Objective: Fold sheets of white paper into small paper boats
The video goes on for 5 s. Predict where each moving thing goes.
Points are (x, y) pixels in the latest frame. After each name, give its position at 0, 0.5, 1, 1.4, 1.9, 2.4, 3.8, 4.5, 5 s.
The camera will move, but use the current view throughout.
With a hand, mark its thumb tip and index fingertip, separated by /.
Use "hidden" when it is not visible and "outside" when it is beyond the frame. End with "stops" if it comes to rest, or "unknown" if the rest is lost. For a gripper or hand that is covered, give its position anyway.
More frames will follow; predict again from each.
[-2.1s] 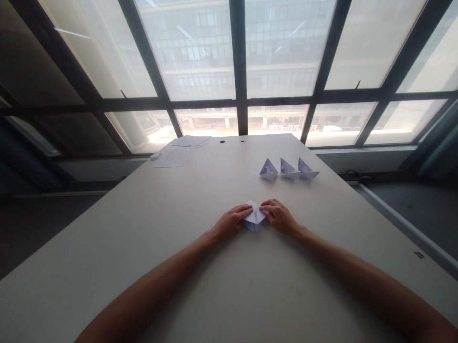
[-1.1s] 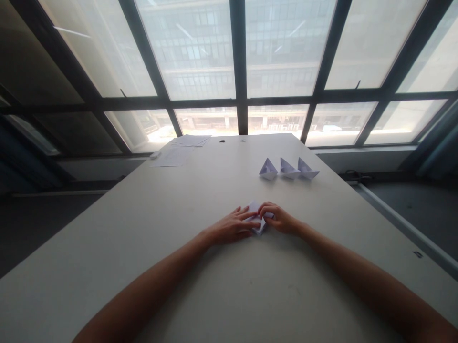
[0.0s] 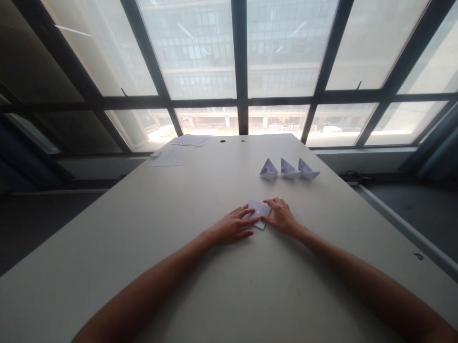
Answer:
white folded paper boat: (258, 213) (257, 207) (256, 217) (259, 222) (259, 225) (260, 223) (258, 227) (257, 227) (256, 223)
left hand: (252, 234)/(262, 219) (248, 214)/(242, 191) (235, 203)/(242, 204) (249, 219)/(256, 219) (250, 221)/(256, 221) (251, 225)/(256, 219) (254, 228)/(258, 210) (253, 227)/(256, 208) (251, 222)/(250, 206)
right hand: (262, 216)/(263, 203) (265, 206)/(268, 209) (270, 211)/(267, 214) (274, 215)/(262, 219) (260, 216)/(260, 216) (265, 212)/(265, 215) (259, 218)/(253, 207) (258, 219)/(251, 207) (261, 215)/(254, 206)

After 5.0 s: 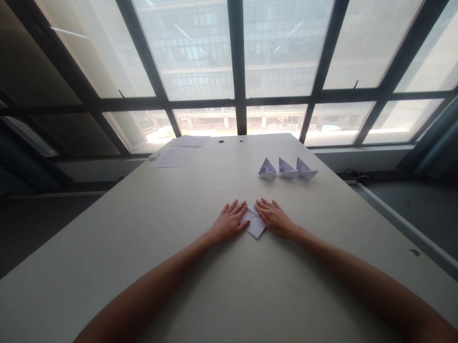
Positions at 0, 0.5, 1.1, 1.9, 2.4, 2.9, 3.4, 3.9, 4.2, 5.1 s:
left hand: (250, 222)/(249, 206) (246, 219)/(246, 208) (250, 220)/(249, 216) (248, 222)/(257, 214) (250, 227)/(253, 208) stops
right hand: (260, 215)/(253, 206) (260, 217)/(255, 204) (261, 214)/(261, 214) (262, 219)/(249, 216) (257, 222)/(253, 206) stops

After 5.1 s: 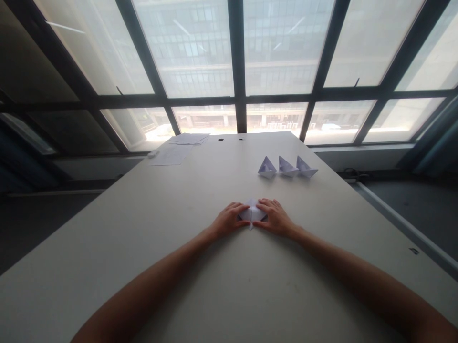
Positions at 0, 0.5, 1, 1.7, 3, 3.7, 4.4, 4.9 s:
left hand: (250, 223)/(251, 207) (246, 212)/(249, 207) (246, 214)/(251, 205) (251, 225)/(250, 205) (249, 218)/(247, 203) (248, 215)/(245, 222) (248, 216)/(253, 212) (251, 222)/(253, 203)
right hand: (254, 224)/(255, 206) (257, 214)/(258, 211) (263, 210)/(251, 206) (253, 223)/(253, 204) (258, 219)/(255, 205) (261, 211)/(255, 205) (255, 220)/(249, 212) (256, 220)/(253, 200)

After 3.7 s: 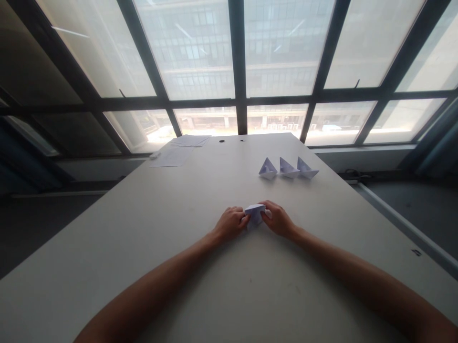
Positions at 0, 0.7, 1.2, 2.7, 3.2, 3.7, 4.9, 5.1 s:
white folded paper boat: (255, 213) (252, 215) (253, 212) (252, 202) (251, 202) (246, 211) (257, 214) (255, 217)
left hand: (250, 216)/(246, 224) (250, 217)/(254, 213) (252, 224)/(254, 205) (237, 199)/(236, 200) (234, 197)/(231, 200) (249, 212)/(244, 199) (256, 215)/(253, 212) (255, 213)/(252, 213)
right hand: (262, 212)/(256, 207) (256, 221)/(251, 213) (257, 221)/(254, 201) (269, 201)/(268, 203) (268, 201)/(268, 203) (257, 219)/(262, 223) (253, 221)/(261, 226) (252, 221)/(255, 226)

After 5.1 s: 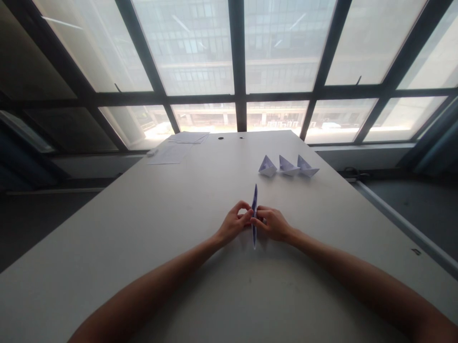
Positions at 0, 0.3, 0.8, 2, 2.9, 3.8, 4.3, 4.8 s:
white folded paper boat: (255, 215) (252, 216) (255, 214) (255, 219) (254, 214) (247, 166) stops
left hand: (254, 211)/(251, 211) (250, 211)/(246, 204) (249, 213)/(252, 210) (250, 222)/(255, 216) (251, 218)/(253, 213) (247, 172)/(241, 170) unknown
right hand: (251, 219)/(255, 225) (253, 218)/(259, 226) (261, 212)/(260, 216) (264, 218)/(260, 210) (259, 212)/(255, 210) (270, 200)/(267, 203) (273, 197)/(269, 199) (266, 205)/(266, 193)

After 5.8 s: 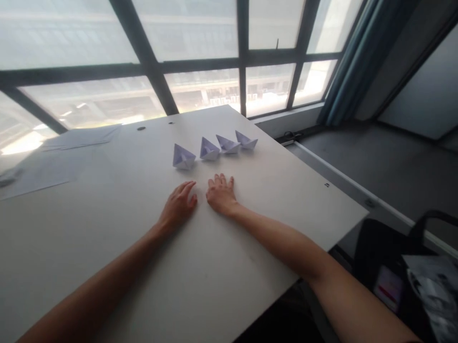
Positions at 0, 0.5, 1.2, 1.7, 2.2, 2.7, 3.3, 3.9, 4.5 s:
white folded paper boat: (183, 158) (183, 158) (183, 158) (183, 158) (183, 158) (183, 158) (188, 162) (200, 182) (201, 200)
left hand: (195, 196)/(197, 184) (200, 202)/(205, 194) (196, 197)/(200, 196) (183, 178)/(180, 174) (185, 171)/(177, 167) (193, 175)/(183, 163) (189, 172)/(186, 175) (194, 194)/(193, 197) (191, 191)/(194, 196)
right hand: (209, 191)/(210, 182) (201, 198)/(198, 196) (212, 195)/(205, 197) (218, 180)/(214, 183) (217, 180)/(213, 181) (215, 180)/(212, 182) (216, 178)/(213, 179) (206, 183)/(205, 168) (204, 187)/(204, 194)

